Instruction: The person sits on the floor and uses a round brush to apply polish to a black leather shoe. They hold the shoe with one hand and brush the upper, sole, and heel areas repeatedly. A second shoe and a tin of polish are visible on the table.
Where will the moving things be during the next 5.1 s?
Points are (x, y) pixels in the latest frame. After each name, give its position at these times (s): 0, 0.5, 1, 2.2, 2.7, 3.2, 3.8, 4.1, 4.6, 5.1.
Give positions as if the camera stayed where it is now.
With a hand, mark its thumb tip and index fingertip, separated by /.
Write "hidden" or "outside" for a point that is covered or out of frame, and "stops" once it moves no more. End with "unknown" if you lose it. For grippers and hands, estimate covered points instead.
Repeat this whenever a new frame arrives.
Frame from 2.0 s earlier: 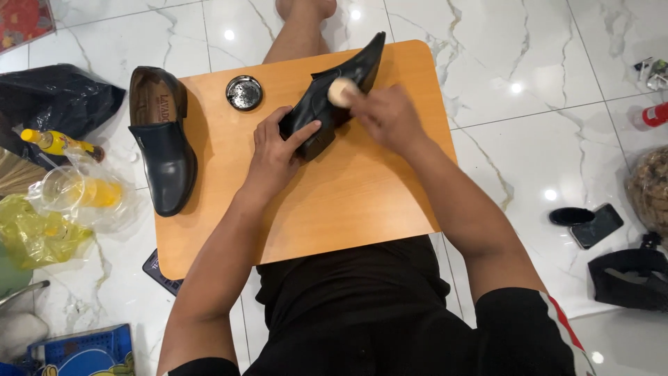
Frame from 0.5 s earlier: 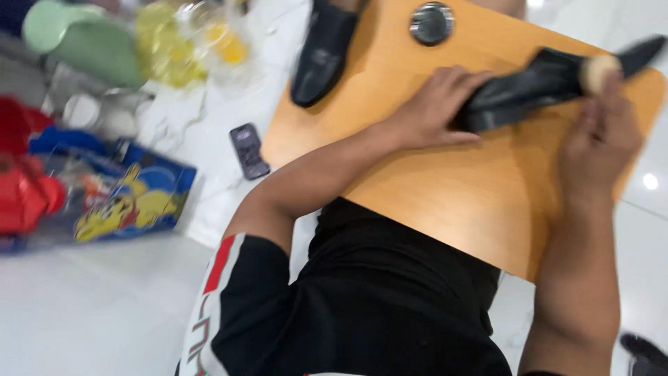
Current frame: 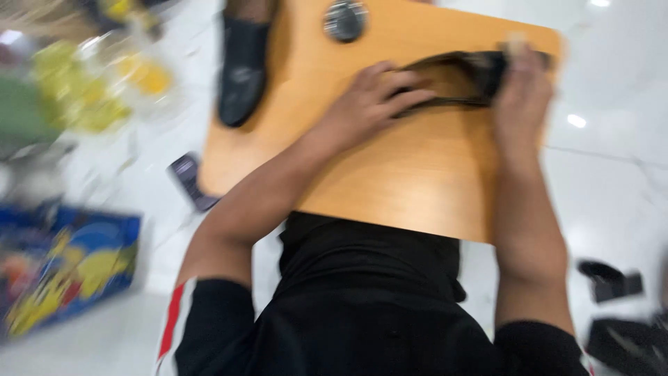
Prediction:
black leather loafer: (470, 79) (470, 70) (467, 65) stops
round wooden-handled brush: (516, 46) (520, 44) (513, 45) (504, 72) (518, 69) stops
left hand: (395, 111)/(428, 90) (406, 117)/(412, 52) (406, 123)/(407, 65) (406, 107)/(400, 55) (401, 110)/(399, 56) (400, 111)/(397, 63) (407, 111)/(391, 67) stops
right hand: (519, 64)/(517, 47) (524, 63)/(527, 40) (517, 64)/(520, 43) (498, 95)/(513, 51) (509, 82)/(533, 49) stops

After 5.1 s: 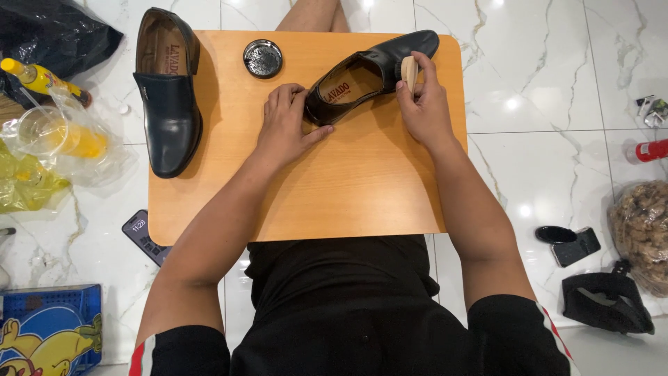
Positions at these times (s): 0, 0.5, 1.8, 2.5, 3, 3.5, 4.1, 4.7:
black leather loafer: (369, 76) (370, 76) (368, 74) (367, 73) (366, 74) (354, 75) (350, 74) (355, 82)
round wooden-handled brush: (408, 73) (409, 73) (387, 81) (393, 68) (386, 75) (401, 60) (419, 53) (428, 49)
left hand: (330, 127)/(308, 91) (331, 128)/(308, 91) (332, 124)/(308, 86) (331, 124)/(307, 86) (331, 121)/(310, 82) (317, 111)/(301, 99) (309, 101)/(300, 99) (317, 121)/(301, 101)
right hand: (403, 84)/(414, 54) (403, 84)/(415, 54) (387, 94)/(388, 62) (392, 83)/(398, 53) (386, 91)/(387, 59) (398, 75)/(407, 43) (413, 64)/(427, 34) (425, 61)/(438, 33)

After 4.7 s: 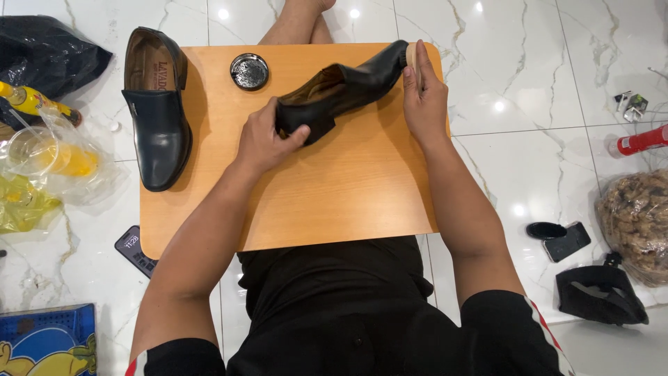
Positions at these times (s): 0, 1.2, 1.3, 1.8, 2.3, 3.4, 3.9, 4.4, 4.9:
black leather loafer: (340, 91) (349, 101) stops
round wooden-handled brush: (410, 57) (390, 71) (376, 84) (369, 94) (376, 89) (416, 59) (412, 86) (409, 110) (422, 82)
left hand: (305, 130)/(288, 111) (324, 158)/(304, 108) stops
right hand: (407, 69)/(419, 43) (391, 80)/(394, 60) (379, 91)/(378, 73) (374, 96)/(363, 81) (381, 97)/(376, 81) (415, 72)/(425, 44) (420, 101)/(419, 94) (427, 111)/(416, 103) (441, 91)/(434, 78)

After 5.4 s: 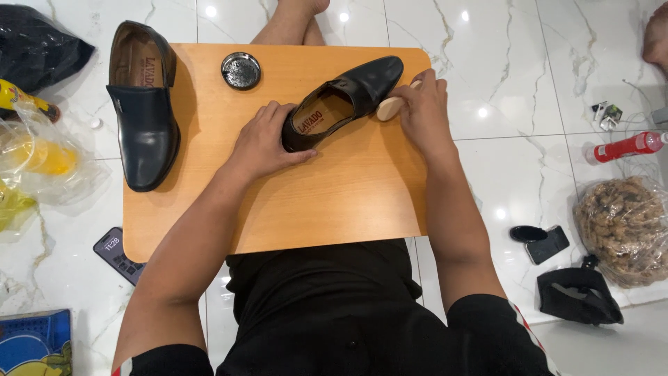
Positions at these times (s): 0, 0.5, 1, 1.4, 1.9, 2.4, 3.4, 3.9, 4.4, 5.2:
round wooden-handled brush: (391, 107) (382, 103) (392, 86) (434, 59) (393, 79) (385, 77) (406, 54) (380, 71) (379, 76) (394, 65)
right hand: (409, 104)/(391, 100) (396, 100)/(383, 93) (406, 94)/(396, 77) (428, 62)/(417, 61) (418, 74)/(411, 57) (410, 82)/(401, 62) (415, 68)/(414, 56) (405, 85)/(398, 62) (391, 85)/(402, 79) (406, 77)/(393, 99)

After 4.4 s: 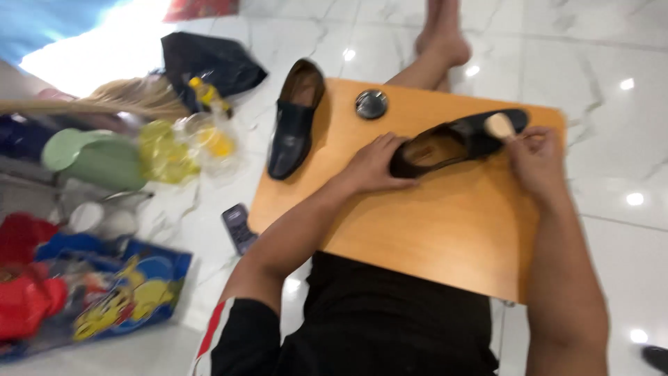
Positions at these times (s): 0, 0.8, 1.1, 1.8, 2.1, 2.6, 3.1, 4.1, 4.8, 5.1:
black leather loafer: (456, 143) (454, 143) (459, 141) (459, 129) (459, 131) (458, 135) (456, 137) (460, 131) stops
round wooden-handled brush: (501, 127) (519, 120) (505, 120) (534, 108) (490, 128) (496, 126) (534, 101) (476, 126) (507, 101) (513, 99)
left hand: (413, 184)/(407, 140) (418, 190)/(411, 142) (417, 182)/(415, 139) (413, 172)/(415, 126) (405, 171)/(420, 126) (400, 168)/(423, 124) (390, 162)/(430, 131) (397, 165)/(425, 123) (395, 166)/(422, 120) (396, 164)/(418, 119)
right hand: (512, 138)/(527, 134) (531, 132)/(512, 151) (532, 127)/(519, 149) (553, 124)/(535, 141) (514, 136)/(508, 153) (517, 135)/(515, 153) (546, 122)/(526, 136) (482, 148)/(483, 154) (519, 126)/(506, 135) (525, 122)/(505, 132)

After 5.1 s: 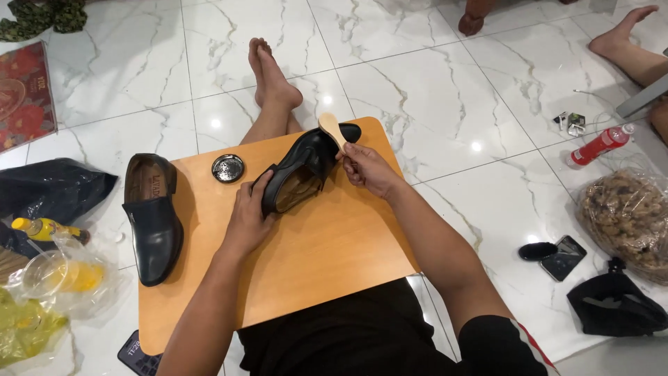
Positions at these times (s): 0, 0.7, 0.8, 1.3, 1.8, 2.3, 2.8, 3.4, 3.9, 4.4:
round wooden-handled brush: (332, 129) (357, 110) (341, 124) (343, 122) (354, 123) (340, 134) (354, 124) (361, 127) (336, 136) (339, 138)
right hand: (348, 143)/(340, 155) (357, 132)/(346, 139) (352, 139)/(344, 148) (355, 141)/(347, 149) (351, 140)/(345, 151) (346, 148)/(344, 162) (356, 137)/(347, 147) (357, 134)/(349, 157) (342, 151)/(345, 144) (348, 148)/(357, 127)

